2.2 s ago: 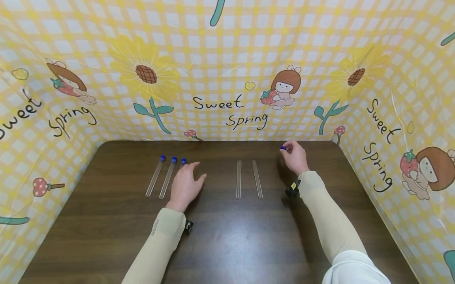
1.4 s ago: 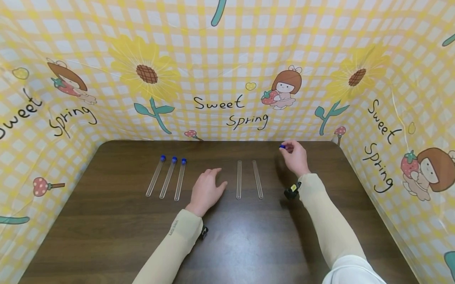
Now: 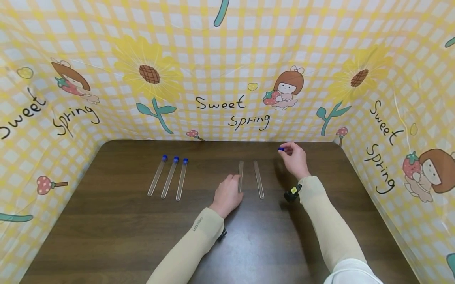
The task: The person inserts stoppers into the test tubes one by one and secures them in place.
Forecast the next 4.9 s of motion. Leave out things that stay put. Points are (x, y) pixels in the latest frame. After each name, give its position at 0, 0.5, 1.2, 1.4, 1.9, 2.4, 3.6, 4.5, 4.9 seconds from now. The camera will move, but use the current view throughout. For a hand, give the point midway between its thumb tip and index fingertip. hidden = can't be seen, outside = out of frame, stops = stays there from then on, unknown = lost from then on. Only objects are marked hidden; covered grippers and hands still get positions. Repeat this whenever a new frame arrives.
blue stopper: (282, 149) (281, 149) (281, 150) (280, 150) (276, 148) (272, 147) (258, 154) stops
right hand: (271, 149) (271, 149) (271, 150) (271, 150) (267, 148) (262, 147) (250, 150) (245, 155) (243, 155)

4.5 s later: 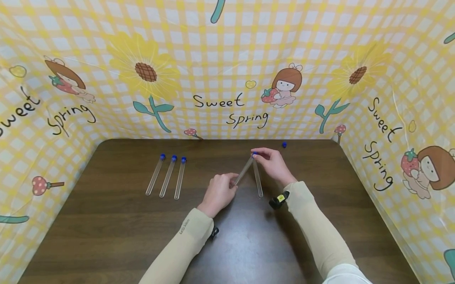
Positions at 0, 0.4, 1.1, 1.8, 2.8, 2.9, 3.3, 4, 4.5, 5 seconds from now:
clear glass test tube: (242, 172) (242, 172) (242, 171) (241, 169) (240, 170) (240, 170) (240, 169) (239, 168) (232, 166) (224, 165)
blue stopper: (255, 153) (254, 153) (252, 153) (252, 151) (251, 152) (250, 151) (251, 152) (250, 151) (242, 148) (234, 147)
left hand: (230, 180) (230, 180) (230, 179) (229, 178) (229, 177) (229, 177) (229, 178) (226, 176) (220, 174) (213, 173)
right hand: (244, 153) (242, 153) (240, 154) (239, 152) (238, 151) (238, 151) (239, 152) (239, 151) (246, 148) (256, 147)

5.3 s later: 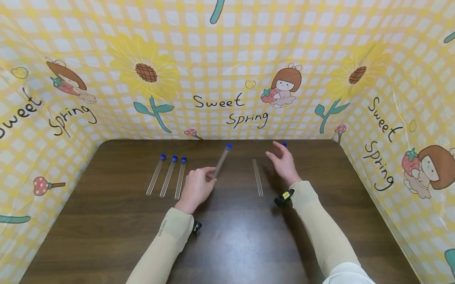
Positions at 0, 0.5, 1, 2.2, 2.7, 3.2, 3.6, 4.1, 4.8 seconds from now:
clear glass test tube: (220, 164) (211, 163) (201, 163) (173, 163) (162, 163) (150, 166) (147, 168) stops
blue stopper: (229, 147) (221, 145) (210, 145) (179, 143) (167, 144) (155, 147) (153, 150) (153, 154) (153, 155)
left hand: (209, 173) (202, 172) (192, 171) (166, 171) (154, 172) (142, 174) (140, 175) stops
right hand: (262, 147) (270, 145) (275, 142) (273, 146) (272, 147) (273, 148) (272, 148) (272, 149) (274, 154)

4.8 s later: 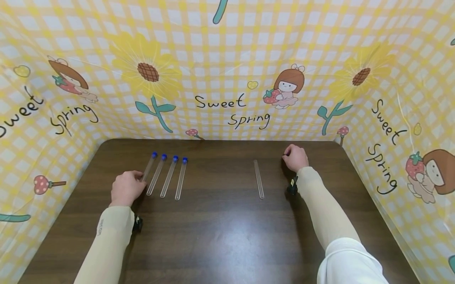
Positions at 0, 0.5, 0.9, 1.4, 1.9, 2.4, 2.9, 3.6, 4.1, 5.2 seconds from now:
left hand: (138, 178) (139, 177) (140, 177) (141, 176) (140, 171) (151, 163) (168, 162) (195, 167) (211, 171) (240, 180)
right hand: (276, 155) (275, 153) (276, 153) (277, 153) (279, 151) (280, 147) (280, 145) (280, 144) (282, 144) (283, 148)

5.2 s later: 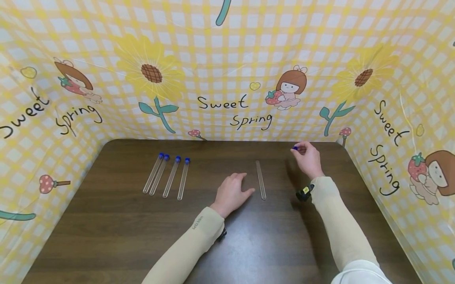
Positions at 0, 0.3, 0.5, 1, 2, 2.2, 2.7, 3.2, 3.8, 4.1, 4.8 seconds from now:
clear glass test tube: (261, 180) (261, 180) (261, 180) (261, 179) (258, 177) (258, 175) (257, 172) (256, 172) (254, 169) (254, 169) (250, 170)
left hand: (242, 180) (248, 180) (252, 180) (254, 183) (249, 182) (248, 180) (248, 180) (245, 180) (243, 176) stops

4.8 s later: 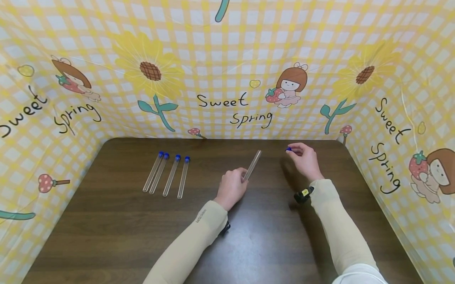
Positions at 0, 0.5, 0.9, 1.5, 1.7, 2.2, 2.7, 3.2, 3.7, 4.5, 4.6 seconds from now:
blue stopper: (289, 149) (286, 148) (284, 146) (279, 148) (276, 148) (273, 148) (269, 151) (266, 152) stops
right hand: (279, 149) (276, 148) (274, 146) (269, 146) (268, 146) (266, 146) (262, 147) (260, 149) (257, 149) (254, 150) (253, 151)

